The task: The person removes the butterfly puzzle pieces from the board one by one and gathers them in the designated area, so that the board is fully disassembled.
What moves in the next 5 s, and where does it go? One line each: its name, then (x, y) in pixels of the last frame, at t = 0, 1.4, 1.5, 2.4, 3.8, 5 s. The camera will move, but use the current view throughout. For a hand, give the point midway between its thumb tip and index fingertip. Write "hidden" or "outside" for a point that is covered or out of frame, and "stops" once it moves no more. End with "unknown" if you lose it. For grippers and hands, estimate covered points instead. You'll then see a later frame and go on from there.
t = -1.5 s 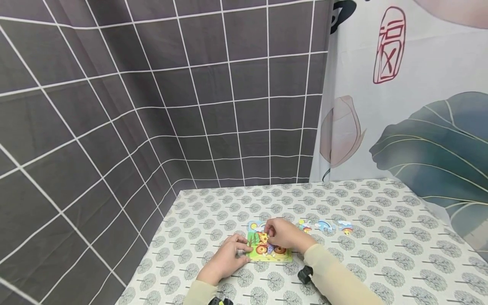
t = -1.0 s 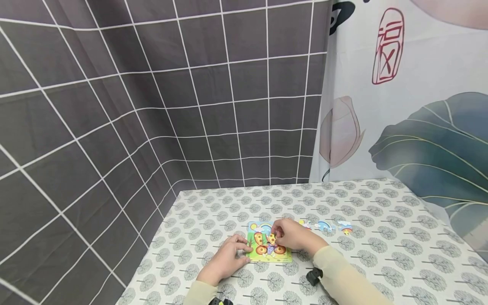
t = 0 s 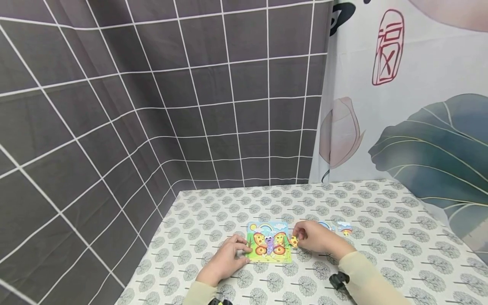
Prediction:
yellow wing puzzle piece with green tree: (292, 241) (308, 243) (308, 243) (308, 243) hidden hidden
left hand: (255, 259) (255, 258) (255, 258) (255, 259) (266, 268) (268, 266)
right hand: (301, 243) (318, 245) (319, 245) (319, 245) (286, 244) (276, 244)

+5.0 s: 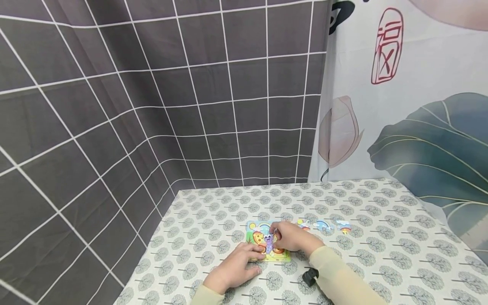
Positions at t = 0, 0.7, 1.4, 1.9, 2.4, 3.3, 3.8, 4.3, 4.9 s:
purple butterfly head puzzle piece: (268, 241) (269, 240) (270, 239) (270, 239) (271, 238) (296, 240) (310, 241) (322, 242) (329, 243)
right hand: (275, 243) (275, 242) (277, 238) (278, 237) (280, 237) (304, 237) (318, 239) (331, 240) (338, 241)

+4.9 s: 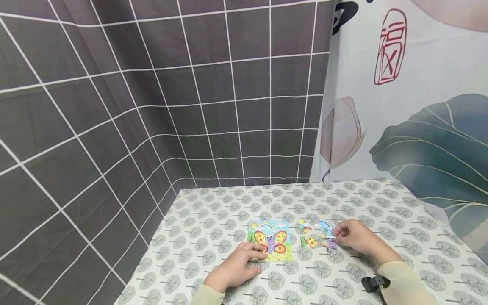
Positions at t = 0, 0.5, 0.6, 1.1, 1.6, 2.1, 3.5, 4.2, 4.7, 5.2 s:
right hand: (339, 242) (340, 242) (339, 242) (339, 241) (337, 240) (322, 237) (288, 243) (289, 241) (288, 236) (288, 236)

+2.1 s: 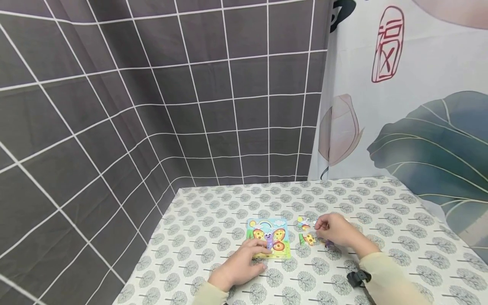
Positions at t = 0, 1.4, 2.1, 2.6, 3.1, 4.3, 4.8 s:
left hand: (273, 261) (282, 268) stops
right hand: (320, 235) (287, 240) (288, 239) (287, 234) stops

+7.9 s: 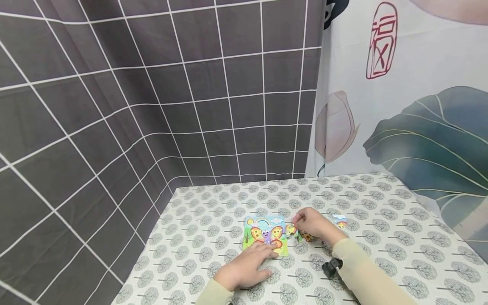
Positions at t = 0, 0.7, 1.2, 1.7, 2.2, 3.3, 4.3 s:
yellow wing puzzle piece with red rim: (292, 230) (313, 231) (326, 232) (340, 232) (346, 232) hidden (346, 235)
left hand: (280, 266) (280, 266) (279, 266) (279, 265) (279, 265) (273, 252) (252, 246)
right hand: (298, 227) (321, 228) (334, 228) (348, 229) (355, 231) (319, 228) (272, 243)

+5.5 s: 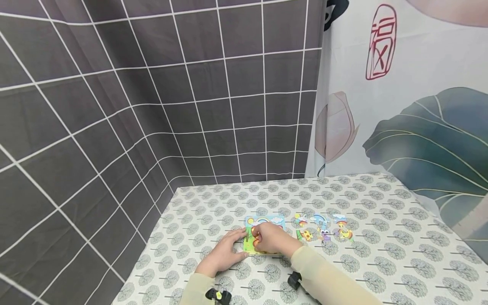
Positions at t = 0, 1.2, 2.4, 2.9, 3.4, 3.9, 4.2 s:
green corner puzzle piece with orange wing: (251, 246) (251, 244) (273, 241) (292, 244) (306, 250) (308, 254) (308, 255)
right hand: (257, 244) (257, 240) (278, 240) (297, 244) (311, 250) (314, 254) (314, 255)

